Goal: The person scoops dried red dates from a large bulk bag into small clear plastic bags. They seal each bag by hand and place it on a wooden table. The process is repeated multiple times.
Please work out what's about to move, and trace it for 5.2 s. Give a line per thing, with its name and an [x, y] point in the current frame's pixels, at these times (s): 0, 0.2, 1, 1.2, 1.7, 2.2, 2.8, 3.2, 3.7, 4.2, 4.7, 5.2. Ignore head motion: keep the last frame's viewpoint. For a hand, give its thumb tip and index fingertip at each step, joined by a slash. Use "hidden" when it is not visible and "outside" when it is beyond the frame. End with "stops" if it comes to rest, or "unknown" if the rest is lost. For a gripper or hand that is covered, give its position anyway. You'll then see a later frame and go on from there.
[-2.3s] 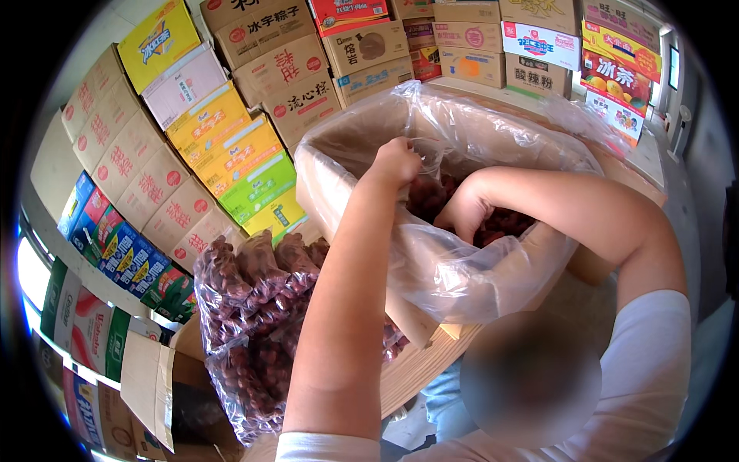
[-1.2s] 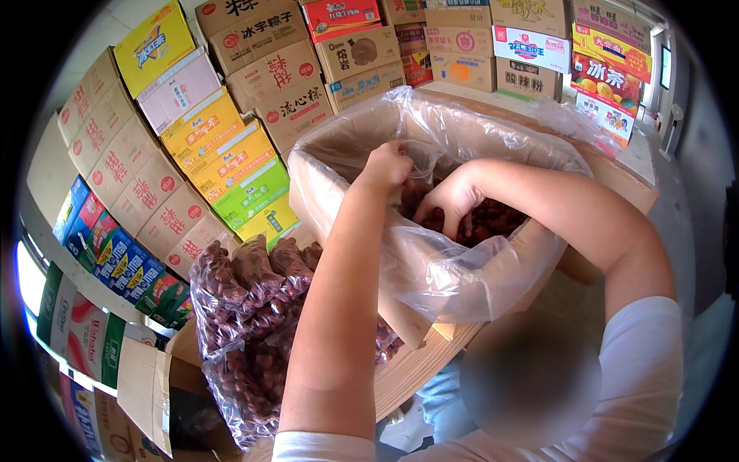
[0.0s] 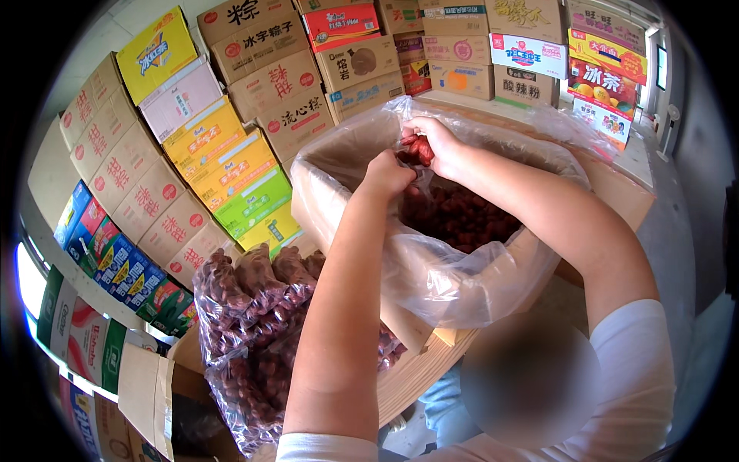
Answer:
left hand: [409, 174]/[405, 161] [400, 175]/[395, 158] [392, 171]/[388, 159] [391, 172]/[387, 158] [398, 162]/[397, 155] [402, 157]/[397, 146] [397, 160]/[393, 145] [405, 167]/[402, 155] [409, 164]/[408, 150] [406, 163]/[410, 147] [403, 166]/[406, 150] [402, 166]/[404, 150]
right hand: [403, 123]/[404, 134] [397, 118]/[398, 135] [428, 161]/[429, 162] [442, 205]/[441, 203] [432, 230]/[439, 208] [425, 235]/[441, 232] [422, 236]/[440, 239] [421, 237]/[444, 243] [413, 249]/[427, 256] [425, 272]/[423, 273] [427, 277]/[435, 277] [416, 278]/[415, 273]

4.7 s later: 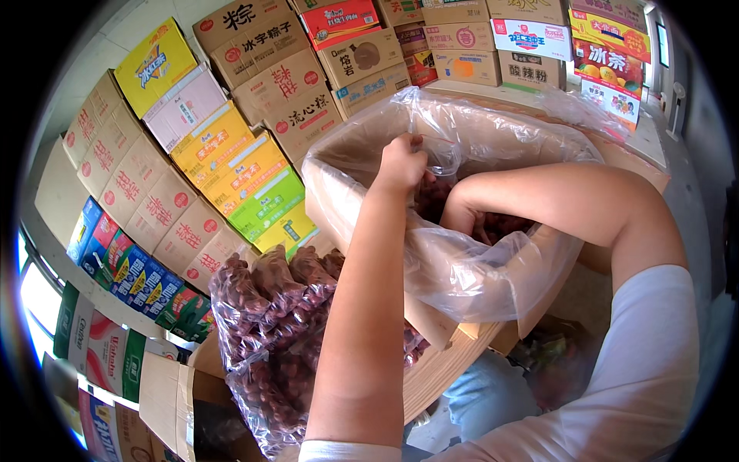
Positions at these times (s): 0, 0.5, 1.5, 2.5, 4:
small clear zip bag of dates: [433, 180] [432, 180] [428, 182] [432, 180] [419, 188]
handful of dried red dates: hidden hidden [448, 188] [421, 130] hidden
left hand: [418, 157]/[420, 140] [417, 157]/[418, 141] [409, 153]/[410, 137] [420, 159]/[425, 144] [398, 163]/[394, 152]
right hand: [448, 269]/[456, 269] [437, 270]/[435, 265] [464, 212]/[442, 204] [403, 131]/[404, 122] [459, 223]/[456, 213]

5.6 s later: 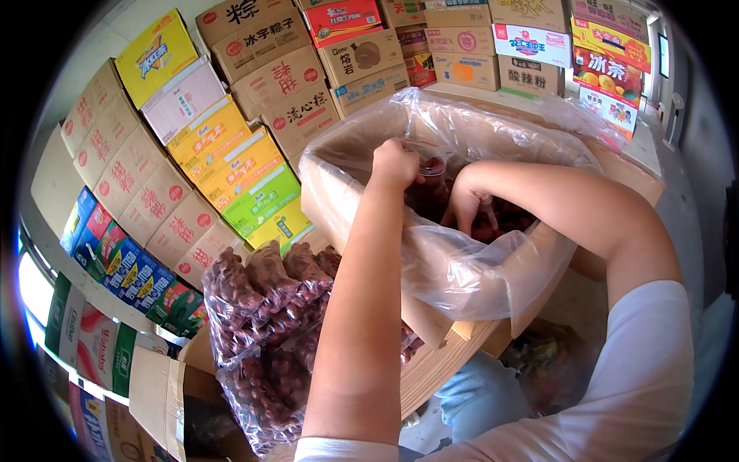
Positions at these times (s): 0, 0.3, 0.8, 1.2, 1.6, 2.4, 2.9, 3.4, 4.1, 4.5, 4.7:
small clear zip bag of dates: [427, 182] [426, 183] [420, 182] [423, 184] [426, 183] [420, 174] [415, 169] [374, 123] [304, 401] [344, 416] [354, 416]
handful of dried red dates: hidden [465, 222] [460, 166] [415, 121] [423, 146] hidden hidden hidden hidden hidden hidden
left hand: [410, 156]/[408, 147] [406, 157]/[404, 146] [405, 161]/[402, 146] [412, 163]/[410, 149] [412, 162]/[414, 150] [385, 152]/[395, 143] [388, 152]/[401, 146] [308, 100]/[333, 82] [223, 388]/[256, 367] [296, 428]/[316, 400] [313, 424]/[328, 394]
right hand: [463, 253]/[441, 244] [471, 247]/[446, 245] [458, 183]/[459, 170] [402, 138]/[404, 120] [399, 123]/[400, 123] [436, 134]/[439, 134] [430, 131]/[438, 127] [386, 57]/[394, 53] [294, 335]/[298, 314] [355, 369]/[367, 362] [357, 376]/[370, 368]

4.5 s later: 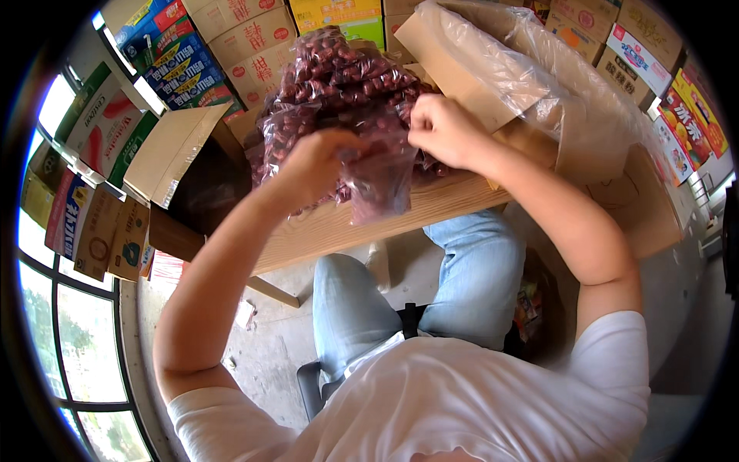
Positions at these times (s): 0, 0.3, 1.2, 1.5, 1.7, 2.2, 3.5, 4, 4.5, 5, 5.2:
small clear zip bag of dates: [379, 176] [381, 188] [399, 153] [411, 153] [423, 151] [424, 155] [410, 171] [405, 177] [407, 173] [413, 170] [415, 169]
left hand: [327, 168]/[363, 148] [339, 178]/[371, 155] [371, 227]/[359, 201] [369, 218]/[365, 201] [368, 215]/[362, 203] [380, 220]/[367, 211] [389, 226]/[371, 197] [392, 225]/[369, 190] [385, 223]/[366, 190] [374, 221]/[361, 209] [374, 220]/[360, 210]
right hand: [415, 132]/[427, 132] [408, 146]/[418, 151] [398, 206]/[401, 144] [403, 206]/[407, 147] [407, 201]/[418, 151] [406, 203]/[417, 157] [391, 216]/[399, 174] [385, 222]/[391, 185] [386, 216]/[392, 183] [391, 212]/[401, 171] [392, 211]/[402, 169]

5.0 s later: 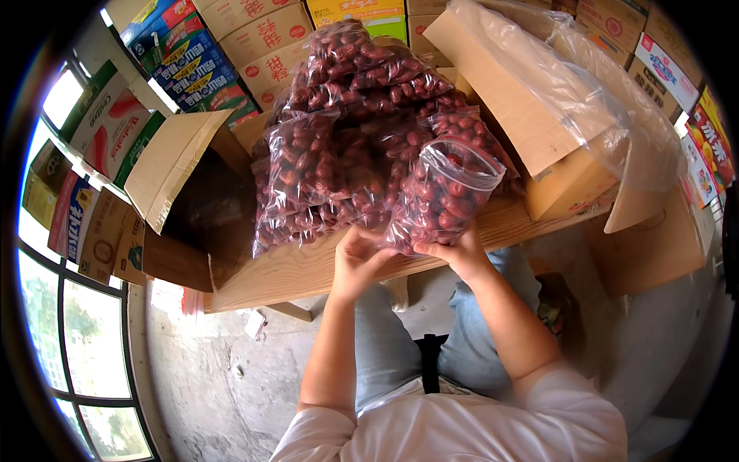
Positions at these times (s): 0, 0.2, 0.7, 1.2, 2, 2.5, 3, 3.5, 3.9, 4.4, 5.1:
small clear zip bag of dates: [445, 198] [446, 197] [429, 203] [448, 192] [432, 201] [396, 218] [389, 217] [391, 216] [398, 216] [393, 219] [401, 223]
left hand: [394, 252]/[380, 237] [393, 250]/[378, 238] [404, 260]/[389, 228] [398, 249]/[384, 233] [415, 269]/[394, 223] [406, 269]/[391, 230] [410, 272]/[391, 225] [407, 271]/[395, 224] [406, 264]/[388, 217] [404, 264]/[382, 204] [412, 279]/[381, 189]
right hand: [415, 248]/[429, 196] [417, 246]/[430, 195] [412, 257]/[427, 198] [422, 244]/[440, 188] [414, 255]/[435, 189] [409, 278]/[415, 201] [418, 263]/[420, 220] [418, 258]/[420, 219] [412, 269]/[415, 212] [411, 264]/[413, 215] [405, 265]/[405, 199]

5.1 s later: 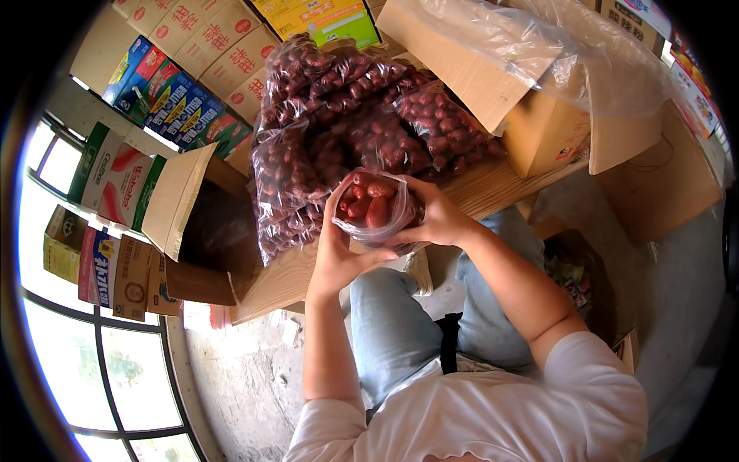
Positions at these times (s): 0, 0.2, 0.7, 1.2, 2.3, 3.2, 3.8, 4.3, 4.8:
left hand: [396, 258]/[352, 181] [390, 236]/[351, 180] [376, 240]/[343, 182] [345, 231]/[334, 221] [322, 214]/[319, 214] [373, 226]/[361, 202] [355, 240]/[335, 209] [358, 249]/[344, 222] [358, 241]/[347, 204]
right hand: [389, 247]/[379, 185] [390, 244]/[380, 177] [388, 220]/[382, 181] [399, 198]/[396, 176] [406, 157]/[409, 154] [408, 163]/[409, 161] stops

